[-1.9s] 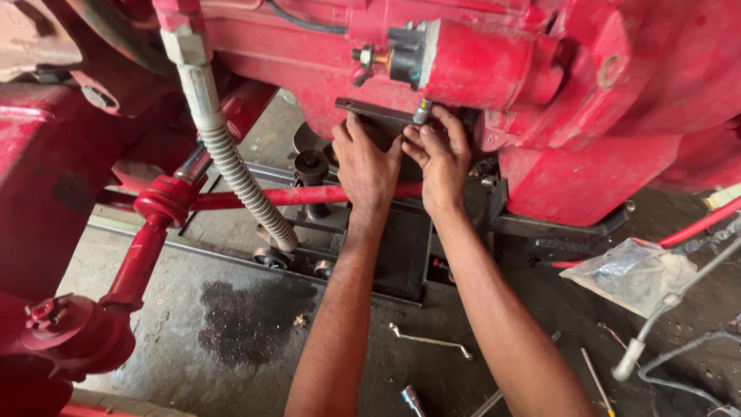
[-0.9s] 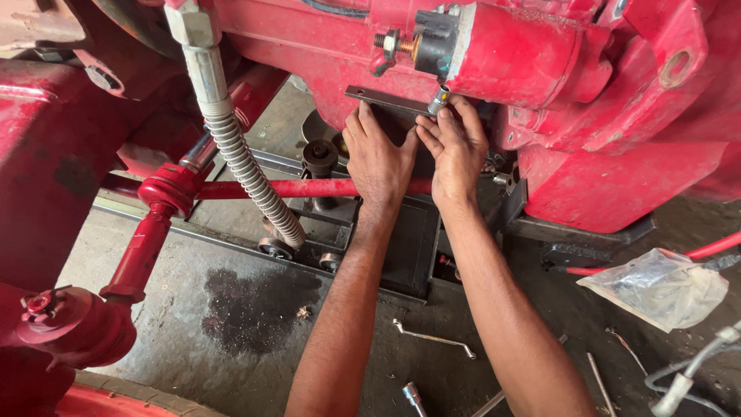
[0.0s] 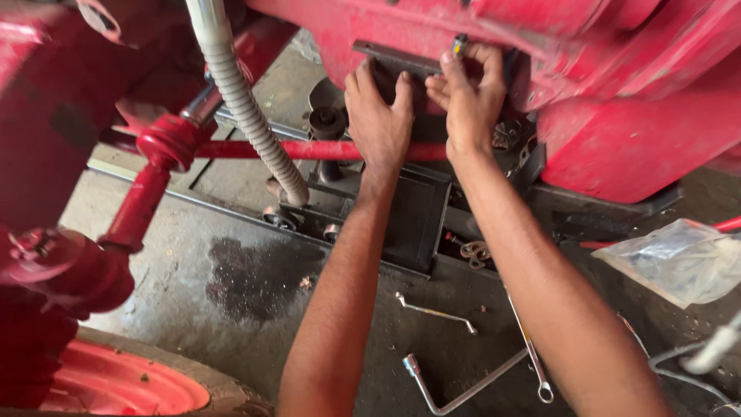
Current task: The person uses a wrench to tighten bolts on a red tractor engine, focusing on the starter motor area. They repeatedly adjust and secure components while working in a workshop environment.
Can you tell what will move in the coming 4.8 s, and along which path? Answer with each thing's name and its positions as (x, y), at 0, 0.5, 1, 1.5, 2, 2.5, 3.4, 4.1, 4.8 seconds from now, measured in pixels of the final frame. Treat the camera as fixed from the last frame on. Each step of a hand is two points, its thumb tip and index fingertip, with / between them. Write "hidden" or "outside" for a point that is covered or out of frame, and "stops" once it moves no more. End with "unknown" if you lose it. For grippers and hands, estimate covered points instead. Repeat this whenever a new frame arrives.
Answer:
silver bolt with yellow mark: (459, 47) hidden hidden hidden hidden hidden (454, 26) (457, 31) (454, 45)
left hand: (410, 76)/(371, 53) (410, 60)/(410, 69) (414, 27)/(437, 34) (419, 31)/(436, 27) (419, 29)/(430, 30) (426, 26)/(437, 27) (436, 19)/(446, 20) (430, 83)/(381, 62) (434, 88)/(376, 77)

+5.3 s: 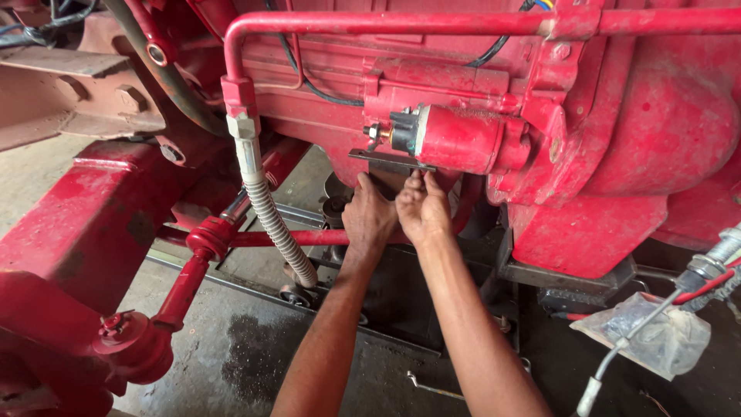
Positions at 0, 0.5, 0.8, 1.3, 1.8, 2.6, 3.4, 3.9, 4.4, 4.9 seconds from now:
offset ring spanner with yellow band: (441, 392) (441, 392) (441, 392) (441, 392) (441, 392) (441, 392) (441, 392) (416, 372) (404, 231) (372, 207)
left hand: (406, 188)/(368, 184) (398, 192)/(364, 185) (404, 193)/(364, 186) (406, 196)/(365, 189) (405, 198)/(366, 190) (404, 201)/(366, 192) (409, 212)/(365, 203) (411, 196)/(368, 182) (370, 189)/(381, 189) (335, 170)/(343, 164)
right hand: (429, 168)/(419, 173) (427, 166)/(416, 171) (429, 172)/(418, 175) (429, 172)/(418, 177) (430, 173)/(420, 179) (430, 182)/(420, 188) (422, 374)/(431, 373) (423, 385)/(425, 385) (405, 225)/(396, 231) (382, 196)/(373, 201)

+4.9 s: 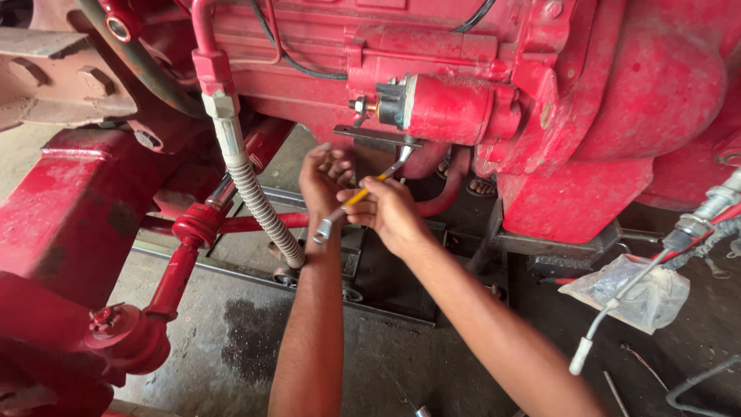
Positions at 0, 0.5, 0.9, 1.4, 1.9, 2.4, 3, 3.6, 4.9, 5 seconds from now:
offset ring spanner with yellow band: (362, 193) (428, 201) (372, 189) (365, 189) (442, 195) (370, 185) (359, 180) (448, 197) (357, 181) (357, 179)
left hand: (320, 151)/(328, 143) (332, 158)/(338, 154) stops
right hand: (371, 177)/(362, 183) (403, 164)/(402, 168) (406, 151)/(402, 155) (398, 158)/(395, 160) (413, 150)/(403, 152) (405, 148)/(402, 150) (402, 153)/(401, 156) (414, 151)/(407, 152) (401, 157)/(398, 157) (401, 155)/(398, 156)

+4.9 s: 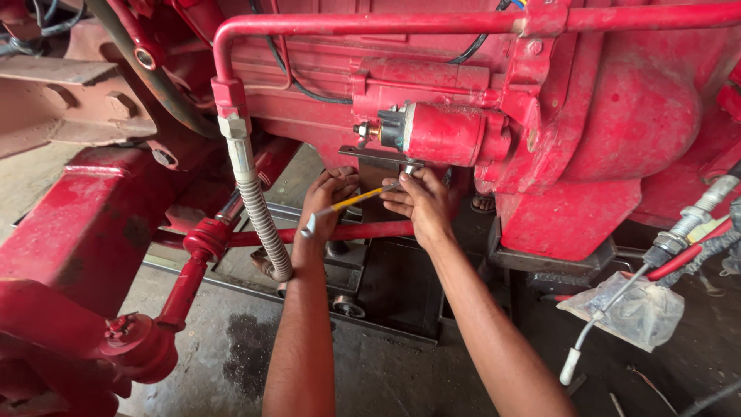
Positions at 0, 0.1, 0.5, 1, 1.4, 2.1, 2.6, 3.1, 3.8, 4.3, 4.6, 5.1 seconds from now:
offset ring spanner with yellow band: (358, 199) (358, 198) (417, 224) (390, 221) (381, 225) (431, 215) (366, 204) (398, 224) (437, 226) (428, 223) (422, 226) (444, 224)
left hand: (340, 178)/(348, 169) (339, 177)/(348, 169) (342, 178)/(347, 173) (354, 174)/(357, 181) (356, 176)/(358, 185) (354, 164)/(356, 172) (353, 165)/(357, 171) (355, 169)/(358, 173) (355, 174)/(358, 178) stops

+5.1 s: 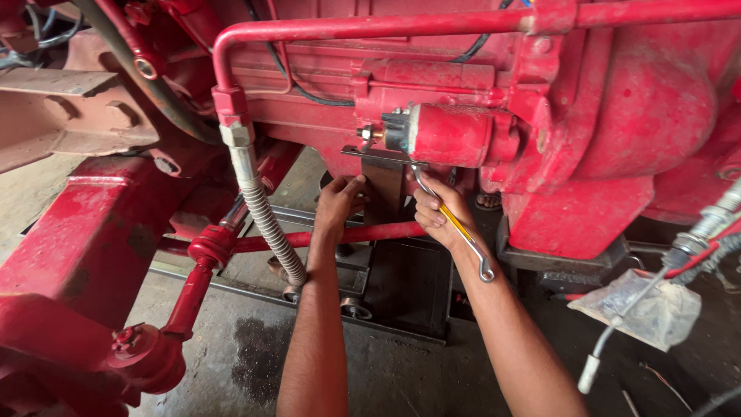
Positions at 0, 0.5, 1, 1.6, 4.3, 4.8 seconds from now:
offset ring spanner with yellow band: (456, 224) (383, 216) (442, 358) outside hidden hidden
left hand: (359, 177)/(363, 182) (367, 179)/(370, 184) (372, 204)/(376, 210) (372, 195)/(368, 192) (417, 194)/(412, 195) unknown
right hand: (426, 175)/(412, 178) (418, 181)/(412, 178) (419, 307)/(420, 316) outside unknown

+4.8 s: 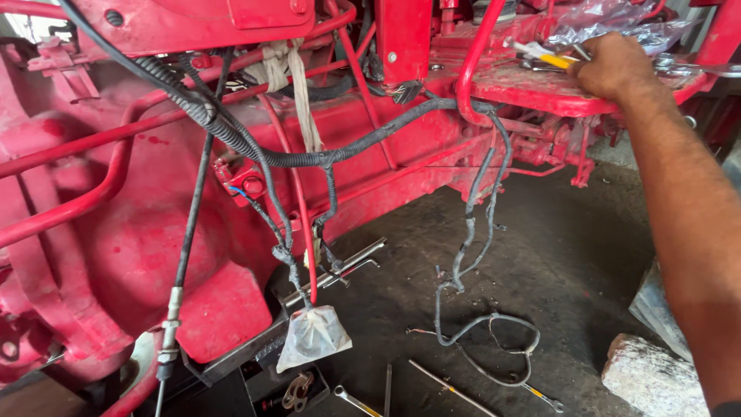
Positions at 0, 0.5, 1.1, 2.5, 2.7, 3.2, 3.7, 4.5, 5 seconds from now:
offset ring spanner with yellow band: (585, 70) (618, 69) outside outside outside hidden outside outside outside
right hand: (571, 74)/(577, 61) (605, 43)/(601, 30) outside outside outside unknown

